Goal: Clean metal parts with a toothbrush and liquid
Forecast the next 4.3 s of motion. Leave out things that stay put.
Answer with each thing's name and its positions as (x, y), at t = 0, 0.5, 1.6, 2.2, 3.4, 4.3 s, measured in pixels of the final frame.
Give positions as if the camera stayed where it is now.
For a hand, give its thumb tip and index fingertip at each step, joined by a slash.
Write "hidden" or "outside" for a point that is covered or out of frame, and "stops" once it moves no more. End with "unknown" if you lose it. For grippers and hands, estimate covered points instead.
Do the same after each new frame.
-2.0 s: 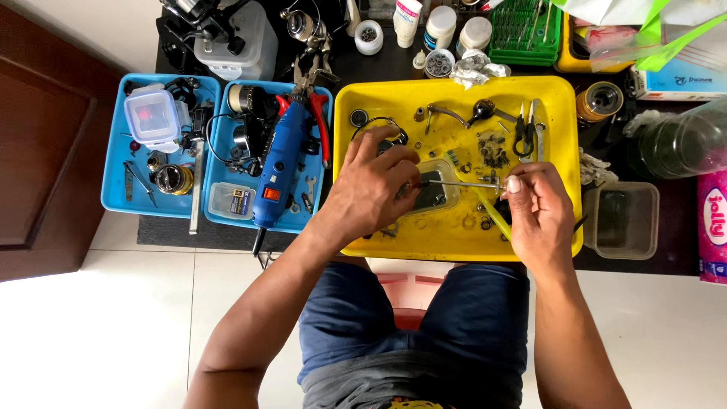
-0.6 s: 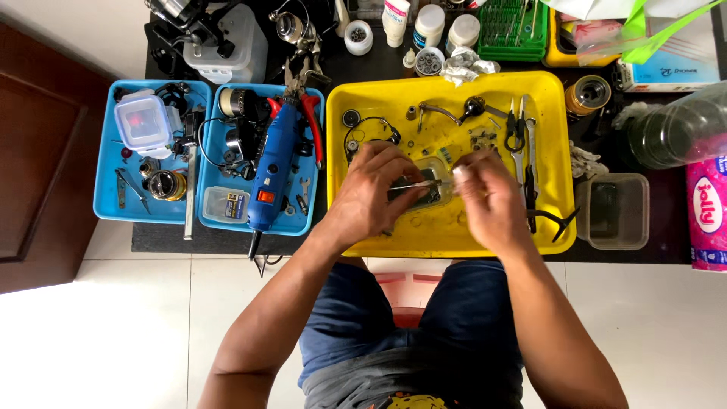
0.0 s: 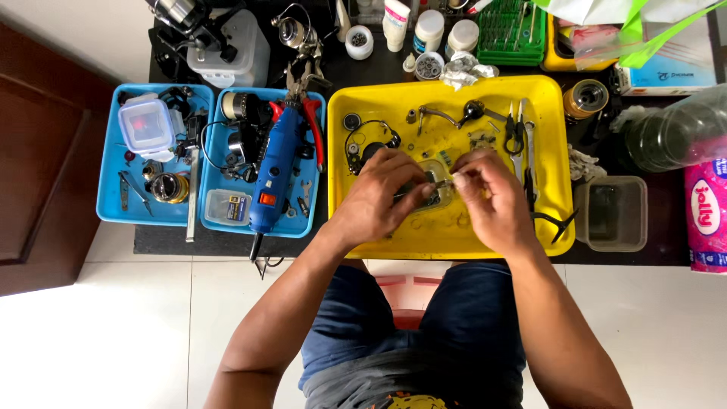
thin steel reel shaft: (433, 186) (431, 187) (459, 176) (520, 160) (454, 122) (444, 137)
left hand: (431, 190)/(423, 189) (430, 189)/(422, 187) (425, 190)/(418, 182) (419, 189)/(413, 174) (429, 139)/(429, 133) (431, 141)/(422, 126)
right hand: (460, 175)/(451, 177) (461, 178)/(454, 178) (484, 158)/(476, 167) (574, 162)/(563, 170) (490, 118)/(494, 119) (469, 140)/(475, 140)

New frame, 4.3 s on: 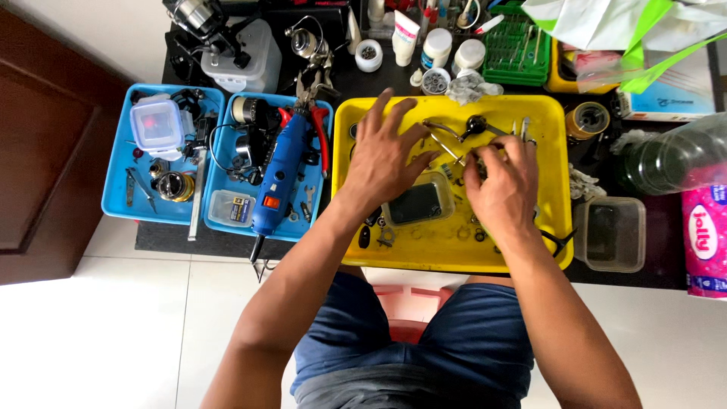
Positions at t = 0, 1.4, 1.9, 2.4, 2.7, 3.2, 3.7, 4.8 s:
left hand: (434, 152)/(425, 137) (402, 235)/(382, 176) (417, 205)/(410, 193) (416, 201)/(409, 189) (413, 200)/(408, 187) (415, 202)/(410, 188) (414, 204)/(410, 189) (407, 203)/(404, 190)
right hand: (471, 153)/(477, 153) (410, 203)/(409, 197) (425, 195)/(422, 189) (433, 229)/(424, 191) (440, 227)/(429, 192) (434, 229)/(419, 191) (440, 234)/(426, 198) (451, 231)/(438, 195)

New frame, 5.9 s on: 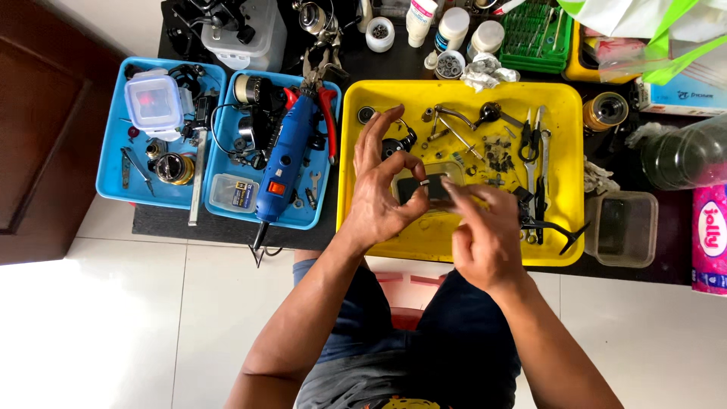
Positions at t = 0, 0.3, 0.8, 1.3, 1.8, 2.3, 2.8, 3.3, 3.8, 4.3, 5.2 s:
small silver ball bearing: (424, 183) (422, 183) (423, 186) (419, 182) (420, 184) (420, 185) (419, 185) (421, 187) (420, 186) (431, 210) hidden
left hand: (424, 194)/(422, 179) (422, 194)/(421, 180) (423, 193)/(422, 180) (419, 192)/(418, 178) (420, 194)/(419, 181) (420, 193)/(419, 180) (419, 194)/(418, 180) (417, 195)/(418, 182) (421, 196)/(418, 182) (428, 215)/(428, 208) (411, 217)/(397, 169)
right hand: (471, 219)/(450, 182) (474, 221)/(457, 180) (456, 228)/(437, 182) (457, 228)/(434, 188) (456, 229)/(441, 187) (457, 233)/(444, 190) (461, 230)/(442, 187) (440, 239)/(423, 201) (448, 237)/(441, 196) (443, 220)/(439, 202) (452, 232)/(456, 225)

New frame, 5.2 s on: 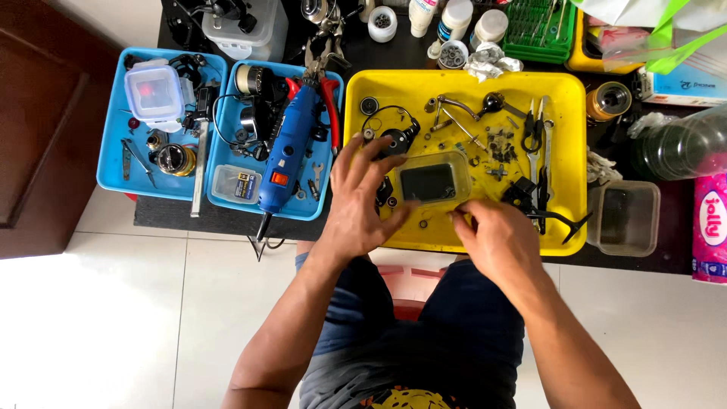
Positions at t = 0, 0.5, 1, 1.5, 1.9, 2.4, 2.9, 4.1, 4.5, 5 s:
round grey metal gear: hidden hidden hidden (434, 181) (442, 175) (444, 171) (443, 168) (438, 175) (428, 172) (430, 167)
left hand: (419, 205)/(405, 156) (420, 218)/(419, 149) (421, 217)/(418, 150) (429, 187)/(420, 174) (433, 170)/(432, 173) (438, 179)/(433, 174) (427, 167)/(432, 167) (433, 182)/(433, 173) (427, 179)/(420, 172) (429, 173)/(422, 169)
right hand: (458, 221)/(461, 214) (437, 193)/(436, 185) (427, 186)/(421, 187) (441, 180)/(439, 176) (451, 179)/(448, 176) (464, 173)/(455, 173) (455, 176)/(456, 172) (450, 185)/(449, 163) (464, 182)/(462, 166) unknown

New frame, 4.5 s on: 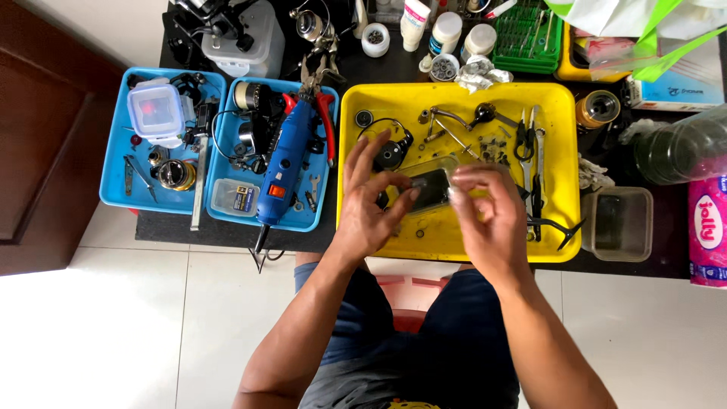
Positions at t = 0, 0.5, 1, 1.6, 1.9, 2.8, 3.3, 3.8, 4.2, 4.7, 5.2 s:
round grey metal gear: (418, 185) (417, 180) (427, 186) (449, 200) (469, 208) (446, 225) stops
left hand: (417, 192)/(411, 185) (418, 186)/(412, 183) (426, 193)/(420, 187) (440, 200)/(437, 195) (445, 216)/(434, 165) (434, 225)/(442, 159) (431, 227)/(434, 158) (427, 190)/(429, 183) (427, 187)/(427, 182) (426, 192)/(425, 187) (417, 193)/(419, 188)

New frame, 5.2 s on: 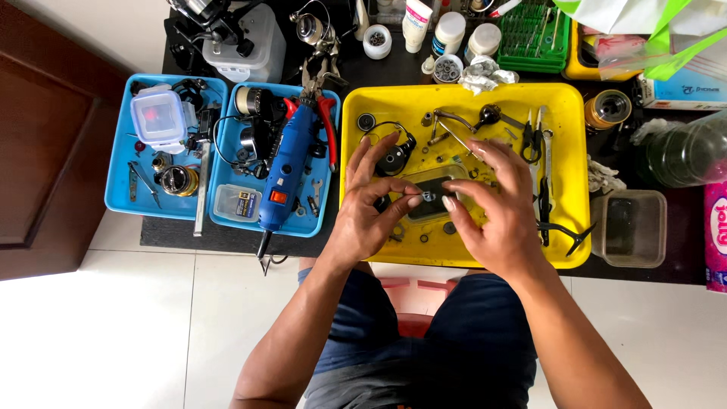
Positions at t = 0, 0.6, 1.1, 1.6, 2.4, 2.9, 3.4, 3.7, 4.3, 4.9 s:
yellow-green toothbrush: hidden (502, 221) (502, 221) (492, 203) (460, 208) (450, 217) (457, 213) (448, 221) (464, 199) (446, 190)
left hand: (418, 196)/(421, 191) (411, 196)/(413, 190) (413, 196)/(413, 191) (416, 195)/(414, 191) (412, 197)/(410, 195) (416, 197)/(415, 194) (415, 197)/(415, 193) (413, 193)/(413, 190) (426, 222)/(428, 217) (434, 229)/(436, 209)
right hand: (448, 198)/(451, 191) (537, 158)/(549, 155) (531, 170)/(534, 167) (492, 210)/(502, 204) (478, 242)/(472, 235) (470, 241)/(467, 233) (474, 243)/(474, 234) (470, 247)/(468, 238) (474, 238)/(461, 241) (447, 227)/(442, 232)

